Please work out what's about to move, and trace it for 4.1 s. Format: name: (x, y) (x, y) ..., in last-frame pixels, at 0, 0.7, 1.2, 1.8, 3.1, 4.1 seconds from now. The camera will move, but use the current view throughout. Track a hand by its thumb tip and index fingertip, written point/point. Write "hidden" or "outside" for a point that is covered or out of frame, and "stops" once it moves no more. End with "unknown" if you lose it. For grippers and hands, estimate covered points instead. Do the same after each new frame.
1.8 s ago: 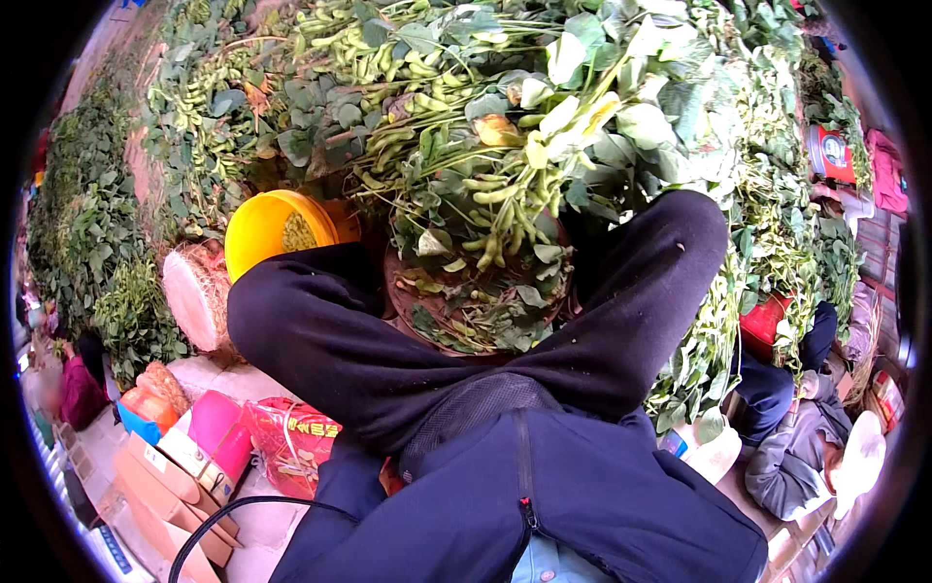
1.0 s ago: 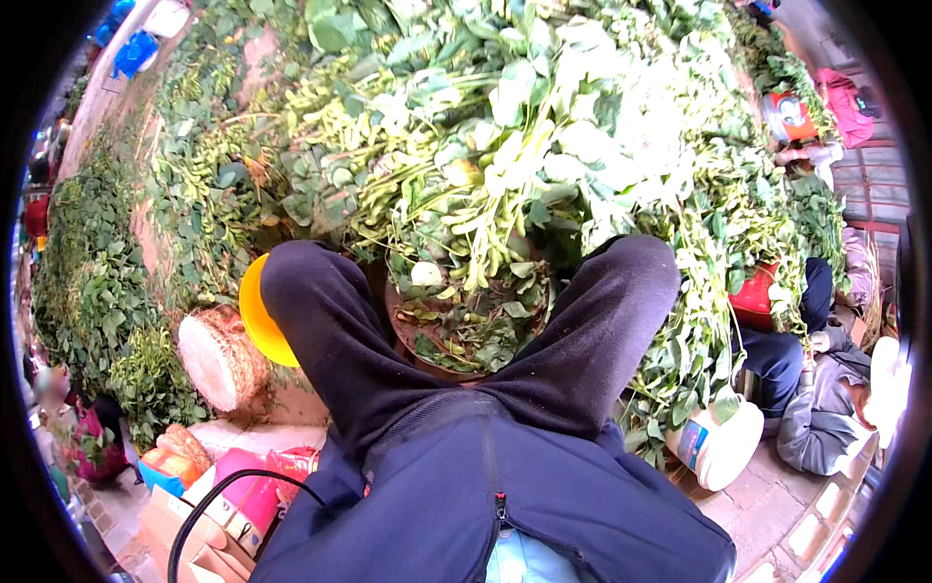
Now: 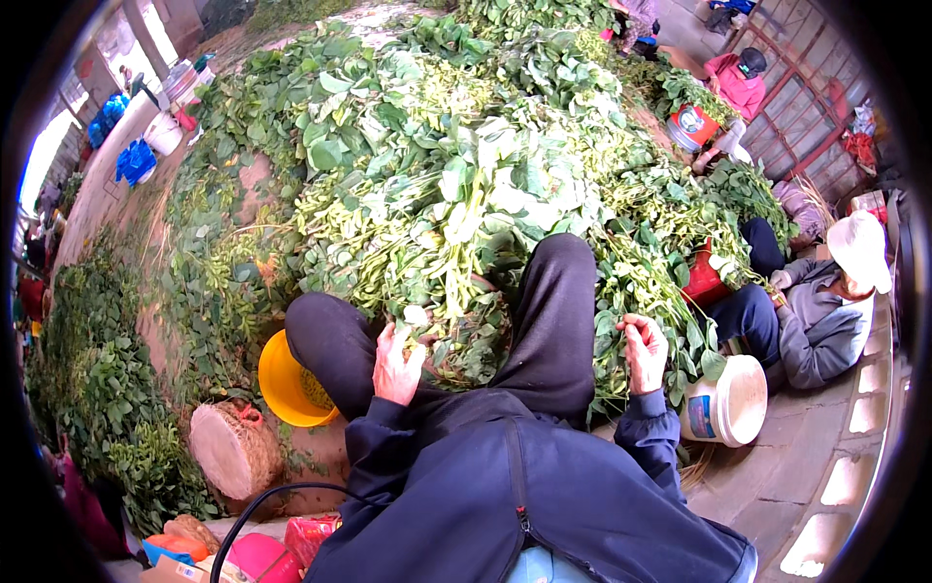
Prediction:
leafy soybean stalk with pods: hidden hidden hidden hidden (452, 233) (374, 211)
left hand: (421, 349)/(408, 327) (404, 361)/(401, 346) (390, 369)/(391, 359) (398, 370)/(401, 359) (445, 289)/(437, 283) (384, 290)/(386, 277)
right hand: (629, 326)/(627, 319) (664, 324)/(667, 319) (637, 312)/(641, 316) (637, 307)/(641, 312) (488, 297)/(482, 294) (447, 289)/(463, 269)

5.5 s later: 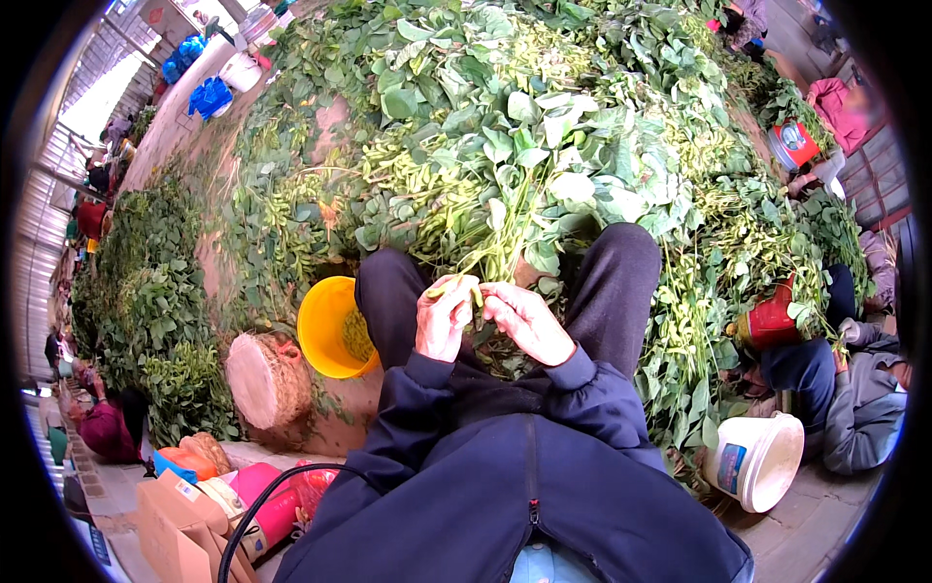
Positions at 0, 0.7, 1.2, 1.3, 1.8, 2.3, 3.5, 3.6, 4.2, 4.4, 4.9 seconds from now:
left hand: (462, 283)/(470, 282) (466, 285)/(467, 285) (461, 287)/(466, 285) (462, 287)/(466, 284) (463, 289)/(472, 291) (479, 299)/(479, 297) (443, 308)/(454, 296) (436, 307)/(445, 294) (465, 302)/(474, 299) (455, 292)/(464, 294) (459, 294)/(463, 298)
right hand: (494, 306)/(482, 293) (492, 304)/(477, 297) (492, 308)/(473, 302) (494, 309)/(475, 301) (494, 311)/(477, 303) (493, 306)/(478, 305) (505, 294)/(492, 289) (504, 295)/(492, 290) (496, 302)/(479, 299) (488, 309)/(474, 309) (484, 311)/(469, 308)

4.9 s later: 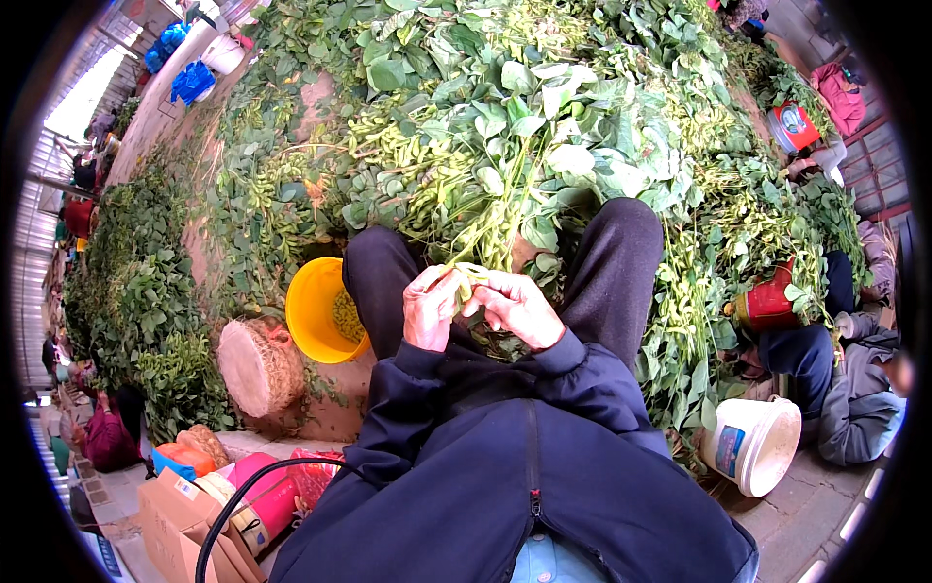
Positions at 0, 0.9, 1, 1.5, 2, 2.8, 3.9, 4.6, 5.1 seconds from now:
leafy soybean stalk with pods: (485, 226) (482, 229) (483, 229) (480, 218) (472, 227) (462, 231) (461, 237) stops
left hand: (453, 274)/(457, 278) (452, 285)/(458, 279) (445, 287)/(452, 279) (432, 294)/(446, 271) (442, 280)/(460, 270) (445, 269)/(449, 273) (459, 286)/(450, 282) (425, 284)/(439, 276) (421, 290)/(443, 266)
right hand: (481, 292)/(464, 288) (475, 289)/(464, 294) (480, 283)/(469, 286) (475, 266)/(475, 266) (475, 287)/(471, 298) (474, 293)/(461, 293) (478, 298)/(467, 300) (452, 305)/(470, 306) (456, 290)/(468, 288)

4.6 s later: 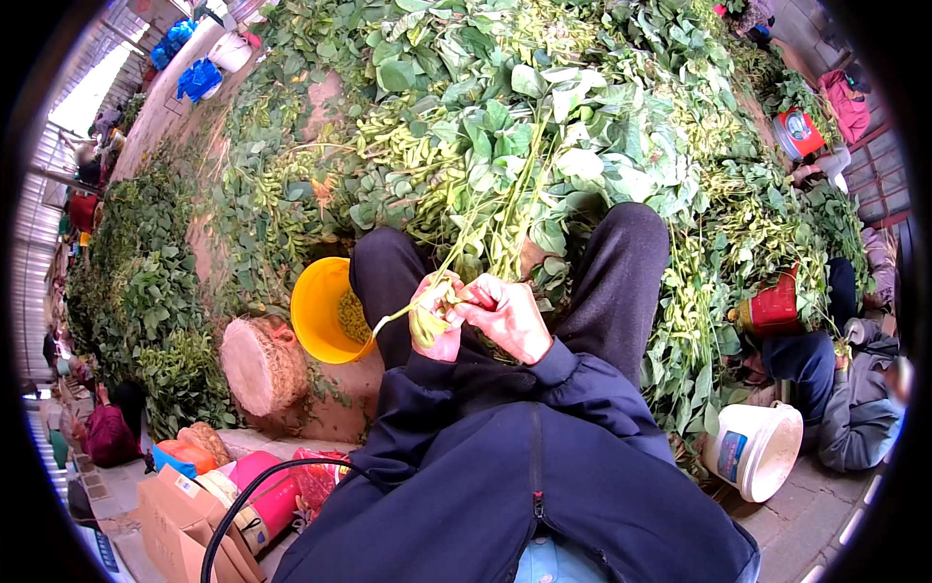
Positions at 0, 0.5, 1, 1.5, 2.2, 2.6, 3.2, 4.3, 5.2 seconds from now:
leafy soybean stalk with pods: (466, 238) (465, 236) (458, 232) (455, 235) (457, 239) (445, 242) (461, 244) stops
left hand: (434, 285)/(448, 277) (430, 291)/(453, 268) (457, 268)/(460, 258) (443, 274)/(454, 273) (444, 274)/(453, 280) (457, 279)/(461, 283) (441, 289)/(456, 283) (439, 286)/(448, 271) (449, 286)/(451, 278)
right hand: (461, 307)/(479, 308) (466, 292)/(478, 290) (454, 313)/(466, 304) (478, 287)/(473, 282) (477, 292)/(461, 290) (472, 293)/(460, 291) (465, 303)/(470, 300) (473, 295)/(476, 293) (457, 314)/(461, 310)

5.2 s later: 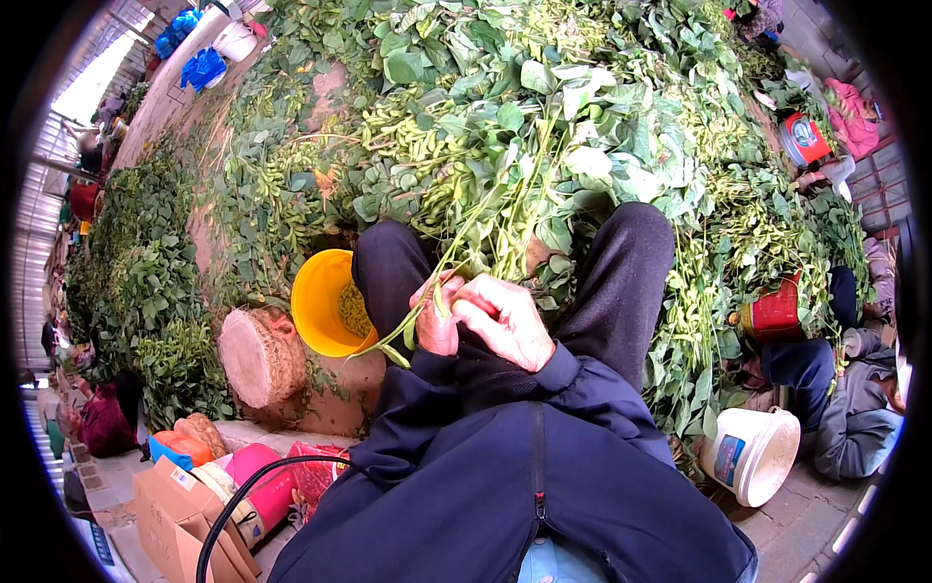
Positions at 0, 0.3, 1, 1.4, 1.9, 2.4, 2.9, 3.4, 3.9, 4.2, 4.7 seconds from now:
leafy soybean stalk with pods: (463, 235) (460, 234) (463, 233) (461, 235) (464, 237) (466, 239) (468, 239) (472, 242) (483, 256) stops
left hand: (453, 281)/(456, 273) (452, 280)/(451, 272) (454, 278)/(463, 271) (447, 280)/(459, 277) (455, 280)/(455, 277) (449, 280)/(457, 289) (462, 287)/(466, 281) (459, 295)/(468, 285) (469, 313)/(485, 310) stops
right hand: (462, 311)/(466, 307) (475, 296)/(480, 279) (475, 292)/(483, 285) (480, 296)/(474, 296) (484, 296)/(468, 290) (487, 296)/(471, 296) (483, 294)/(472, 293) (483, 285)/(477, 276) (492, 295)/(486, 300) (495, 305)/(493, 302) (496, 303)/(505, 306)

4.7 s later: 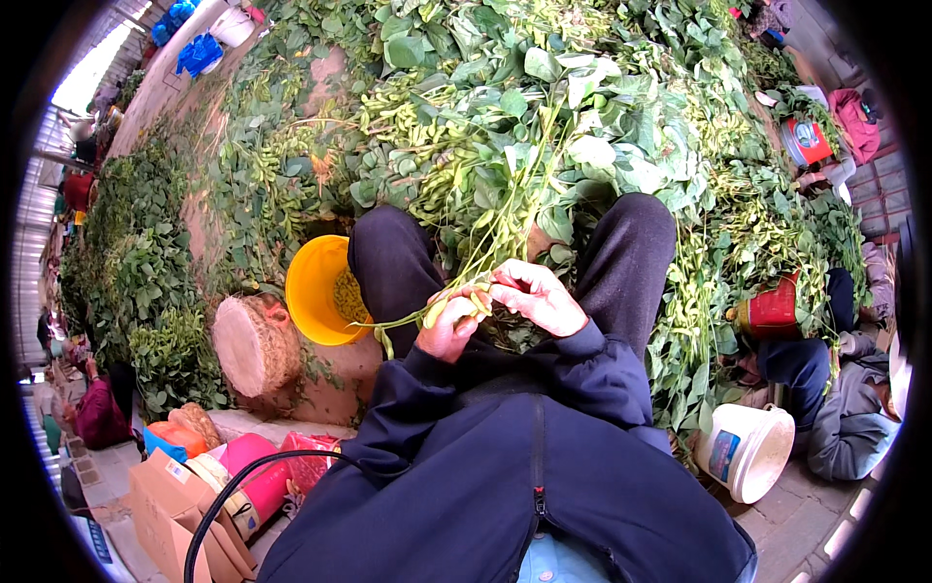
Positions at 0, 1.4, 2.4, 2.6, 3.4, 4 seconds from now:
leafy soybean stalk with pods: (481, 245) (475, 232) (477, 231) (475, 232) (476, 235) (498, 255)
left hand: (471, 304)/(485, 302) (453, 270)/(462, 276) (457, 270)/(462, 278) (449, 266)/(460, 284) (455, 276)/(469, 268) (491, 320)/(505, 313)
right hand: (496, 293)/(505, 296) (527, 254)/(524, 251) (485, 290)/(469, 287) (491, 292)/(472, 291) (476, 294)/(478, 290) (492, 279)/(517, 297)

